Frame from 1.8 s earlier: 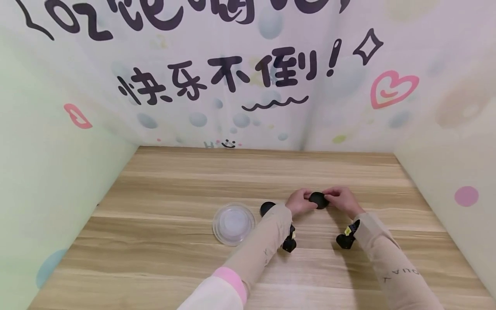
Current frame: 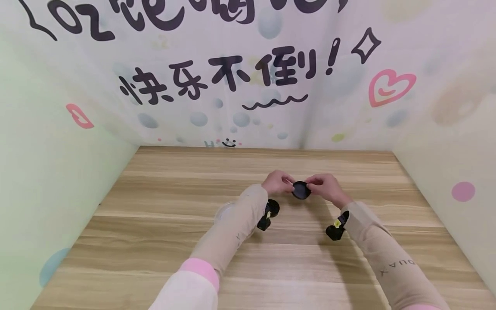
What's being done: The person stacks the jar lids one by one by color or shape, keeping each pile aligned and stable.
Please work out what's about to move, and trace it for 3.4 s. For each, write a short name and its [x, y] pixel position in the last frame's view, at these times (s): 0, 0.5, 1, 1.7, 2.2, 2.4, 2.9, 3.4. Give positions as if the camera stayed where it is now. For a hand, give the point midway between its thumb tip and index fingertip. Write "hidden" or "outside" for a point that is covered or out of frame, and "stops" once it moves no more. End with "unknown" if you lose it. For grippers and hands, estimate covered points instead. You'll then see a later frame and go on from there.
black jar lid: [301, 190] [285, 193] [272, 203] stops
left hand: [293, 186] [279, 188] [267, 196] [265, 199] stops
right hand: [305, 185] [290, 187] [278, 197] stops

